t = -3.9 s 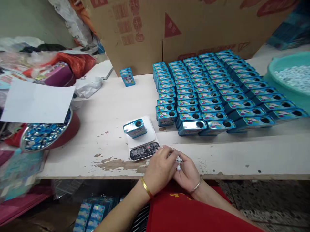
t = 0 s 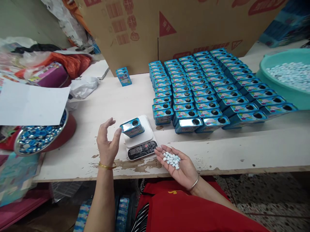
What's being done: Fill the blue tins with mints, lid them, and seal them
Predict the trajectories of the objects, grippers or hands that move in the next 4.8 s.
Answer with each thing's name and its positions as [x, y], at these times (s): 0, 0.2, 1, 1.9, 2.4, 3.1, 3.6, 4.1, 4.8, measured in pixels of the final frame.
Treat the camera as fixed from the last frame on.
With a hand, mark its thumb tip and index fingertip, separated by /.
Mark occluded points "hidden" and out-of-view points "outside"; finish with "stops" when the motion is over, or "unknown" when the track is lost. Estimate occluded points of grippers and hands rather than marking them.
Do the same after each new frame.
blue mint tin: [132, 128] [132, 128] [132, 128] [132, 128] [132, 128] [132, 128] [132, 128] [145, 137] [162, 122]
handful of white mints: [171, 160] [170, 159] [165, 154] [161, 149] [178, 160] [178, 163] [170, 162] [170, 156] [181, 155]
left hand: [120, 129]/[114, 119] [141, 142]/[142, 135] [160, 147]/[163, 143] [135, 122]/[133, 120] [107, 130]/[105, 131] [115, 138]/[113, 139] [154, 147]/[154, 144] [143, 137]/[143, 129] [165, 128]/[162, 119]
right hand: [170, 149]/[163, 146] [169, 148]/[161, 144] [160, 140]/[156, 135] [157, 137]/[150, 134] [174, 149]/[169, 145] [174, 152]/[168, 148] [167, 147]/[160, 146] [166, 144]/[160, 143] [177, 144]/[174, 143]

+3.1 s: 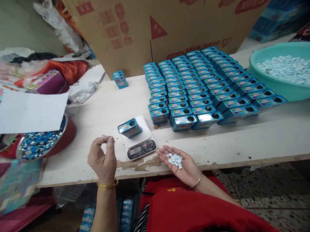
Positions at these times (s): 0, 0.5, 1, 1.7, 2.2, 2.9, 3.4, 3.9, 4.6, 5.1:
blue mint tin: [130, 128] [130, 128] [141, 136] [158, 121] [161, 121] stops
blue mint tin: [121, 81] [121, 81] [121, 81] [121, 81] [116, 77] [130, 111] [131, 124] [131, 124] [131, 124] [138, 129]
handful of white mints: [175, 160] [168, 159] [167, 154] [178, 152] [179, 151] [180, 150] [185, 161] [182, 167] [167, 157] [156, 144]
left hand: [112, 139]/[111, 140] [150, 146]/[150, 142] [139, 137]/[139, 129] [161, 127]/[158, 119] [120, 81]/[114, 74] [131, 111]/[127, 113] [158, 141]/[157, 135] [175, 166]/[178, 167] [152, 145]/[146, 130] [136, 136]/[141, 128]
right hand: [171, 149]/[165, 146] [164, 145]/[157, 145] [163, 142]/[157, 141] [174, 142]/[171, 141] unknown

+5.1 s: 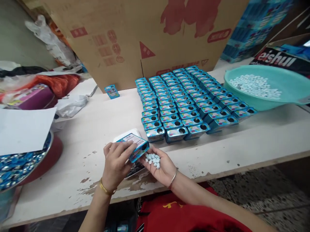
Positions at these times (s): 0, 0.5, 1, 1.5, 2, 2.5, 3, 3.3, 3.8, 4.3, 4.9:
blue mint tin: [134, 146] [134, 153] [134, 153] [125, 143] stops
handful of white mints: [153, 160] [154, 162] [154, 162] [166, 167] [173, 180] [170, 179] [162, 170] [170, 172] [176, 175] [173, 181] [174, 179]
left hand: [132, 153]/[137, 145] [132, 161]/[140, 155] [131, 162]/[136, 153] [125, 147]/[118, 137] [167, 180]/[170, 175] [164, 178]/[169, 174] [126, 139]/[126, 137] [110, 143]/[109, 142] [96, 153]/[94, 152] [167, 180]/[171, 179] [129, 142]/[123, 132]
right hand: [152, 147]/[147, 148] [150, 150]/[145, 148] [150, 151]/[147, 148] [162, 158]/[156, 155] [165, 167]/[161, 165] [163, 166]/[161, 164] [157, 159]/[150, 158] [166, 162]/[160, 159] [172, 165]/[165, 162] [166, 167]/[164, 167] [168, 167]/[161, 166]

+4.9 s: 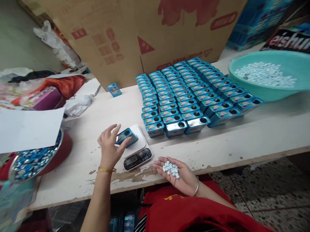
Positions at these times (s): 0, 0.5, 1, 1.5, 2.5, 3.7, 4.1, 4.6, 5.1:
blue mint tin: [127, 137] [154, 134] [156, 136] stops
blue mint tin: [114, 90] [114, 90] [114, 90] [117, 89] [127, 137] stops
handful of white mints: [171, 169] [173, 165] [176, 156] [179, 148] [183, 180] [164, 164] [168, 167] [178, 178] [170, 171]
left hand: [128, 137]/[122, 127] [156, 138]/[156, 129] [118, 91]/[113, 86] [120, 86]/[114, 90] [178, 186]/[180, 180] [126, 132]/[127, 133] [140, 148]/[142, 149] [176, 180]/[178, 183] [161, 167]/[166, 166]

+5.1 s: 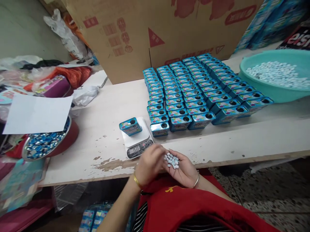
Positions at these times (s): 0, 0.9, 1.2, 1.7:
left hand: [163, 154]/[168, 153] [131, 129]/[132, 121] [173, 165]/[176, 164] [172, 165]/[175, 165]

